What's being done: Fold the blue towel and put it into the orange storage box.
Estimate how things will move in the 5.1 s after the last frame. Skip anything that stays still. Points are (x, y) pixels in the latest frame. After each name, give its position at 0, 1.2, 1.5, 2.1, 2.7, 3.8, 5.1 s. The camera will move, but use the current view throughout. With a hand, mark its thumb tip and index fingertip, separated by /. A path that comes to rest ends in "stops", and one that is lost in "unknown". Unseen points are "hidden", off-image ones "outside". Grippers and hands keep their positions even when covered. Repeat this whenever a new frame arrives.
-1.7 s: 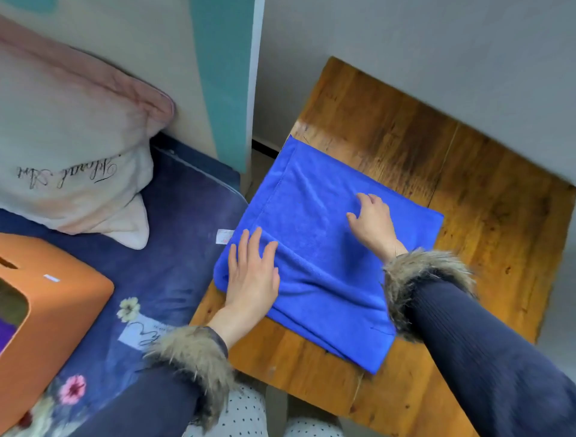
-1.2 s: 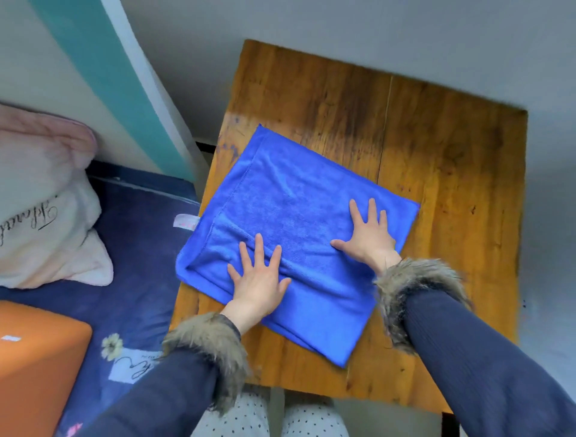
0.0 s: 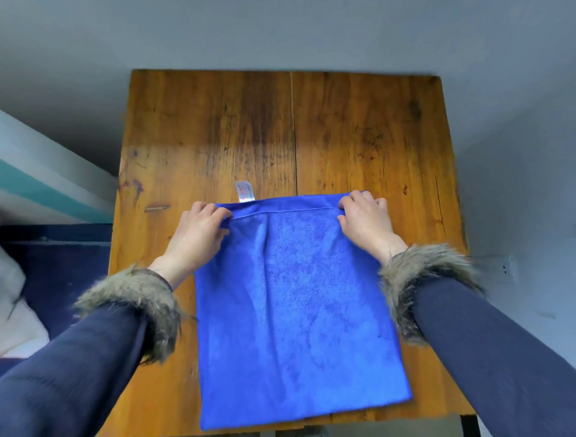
blue towel: (297, 308) (295, 296) (296, 298) (296, 301) (295, 299) (264, 202) (261, 182)
left hand: (223, 227)/(226, 212) (207, 216)/(206, 215) (220, 220)/(219, 218) (200, 212)/(201, 214) (200, 214)/(202, 215) outside outside
right hand: (339, 211)/(342, 200) (356, 190)/(355, 191) (349, 198)/(354, 198) (357, 195)/(362, 199) (346, 189)/(347, 192) (518, 69)/(540, 63) outside

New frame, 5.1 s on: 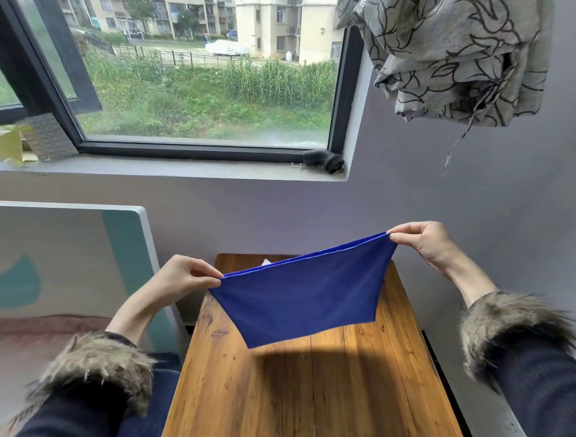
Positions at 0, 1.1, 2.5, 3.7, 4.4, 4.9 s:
blue towel: (304, 294) (289, 280) (299, 378) (296, 365) (295, 359) (295, 359)
left hand: (218, 285)/(221, 280) (214, 244)/(218, 241) (230, 379)/(232, 381) (243, 332)/(243, 335) (244, 324)/(244, 326) (245, 321)/(242, 326)
right hand: (389, 238)/(386, 235) (372, 234)/(367, 235) (372, 372)/(370, 373) (352, 330)/(351, 332) stops

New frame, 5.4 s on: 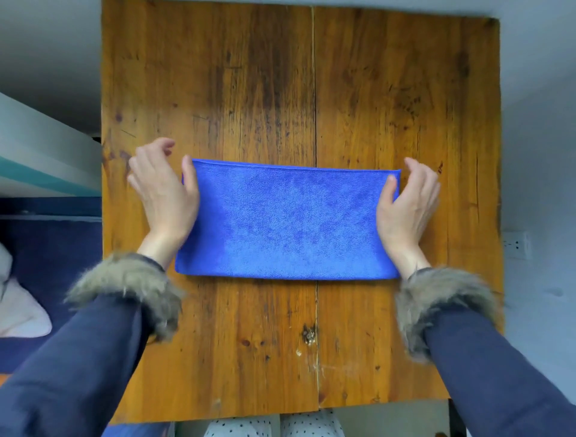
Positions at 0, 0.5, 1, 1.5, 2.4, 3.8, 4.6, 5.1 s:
blue towel: (288, 222) (288, 222) (288, 222) (288, 222) (301, 226) (348, 222) (342, 218) (342, 218)
left hand: (185, 160)/(170, 147) (249, 208)/(243, 175) (226, 232)/(224, 200) (191, 221)/(180, 215) (203, 233)/(208, 212) (341, 224)/(347, 202) (354, 219)/(350, 188) (351, 213)/(346, 178)
right hand: (394, 177)/(407, 161) (351, 207)/(359, 180) (360, 223)/(374, 196) (267, 234)/(277, 203) (272, 241)/(274, 205) (401, 221)/(395, 227) (390, 206)/(394, 175) (365, 210)/(376, 177)

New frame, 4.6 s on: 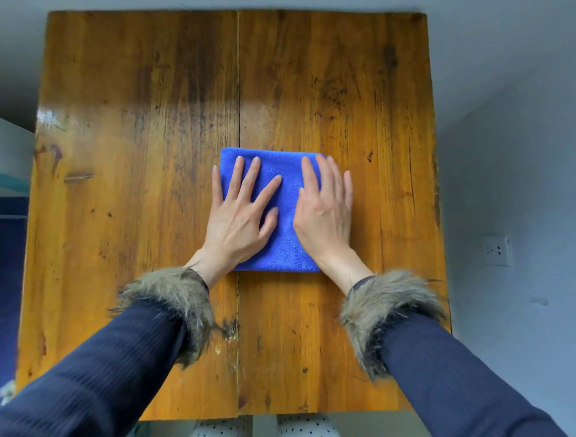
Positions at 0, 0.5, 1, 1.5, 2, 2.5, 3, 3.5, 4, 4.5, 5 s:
blue towel: (275, 211) (275, 211) (275, 211) (274, 212) (271, 214) (192, 258) outside outside outside outside outside
left hand: (273, 207)/(272, 176) (271, 201)/(268, 166) (266, 241)/(265, 206) (209, 206)/(214, 188) (228, 216)/(224, 201) (114, 287)/(101, 267) outside unknown
right hand: (306, 192)/(309, 160) (287, 198)/(298, 165) (287, 239)/(298, 203) (319, 200)/(332, 202) (304, 201)/(303, 205) (222, 233)/(221, 224) outside outside outside outside outside

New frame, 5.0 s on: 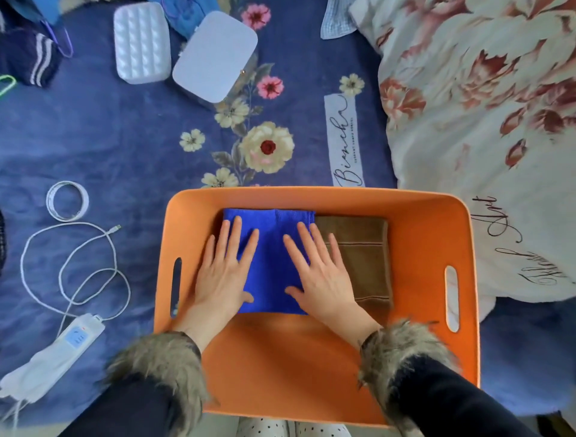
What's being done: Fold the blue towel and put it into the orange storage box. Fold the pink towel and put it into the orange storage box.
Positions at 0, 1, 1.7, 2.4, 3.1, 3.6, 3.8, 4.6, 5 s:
left hand: (256, 295)/(253, 228) (291, 271)/(286, 206) unknown
right hand: (288, 289)/(289, 235) (378, 294)/(410, 225) unknown

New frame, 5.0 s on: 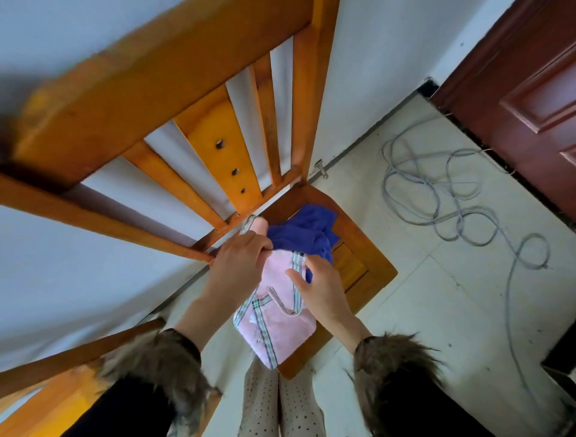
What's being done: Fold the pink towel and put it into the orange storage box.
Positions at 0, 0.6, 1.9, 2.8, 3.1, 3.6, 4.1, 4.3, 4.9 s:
pink towel with striped trim: (275, 297) (249, 374) hidden hidden hidden hidden hidden hidden outside
left hand: (266, 254)/(266, 251) (142, 277)/(158, 276) unknown

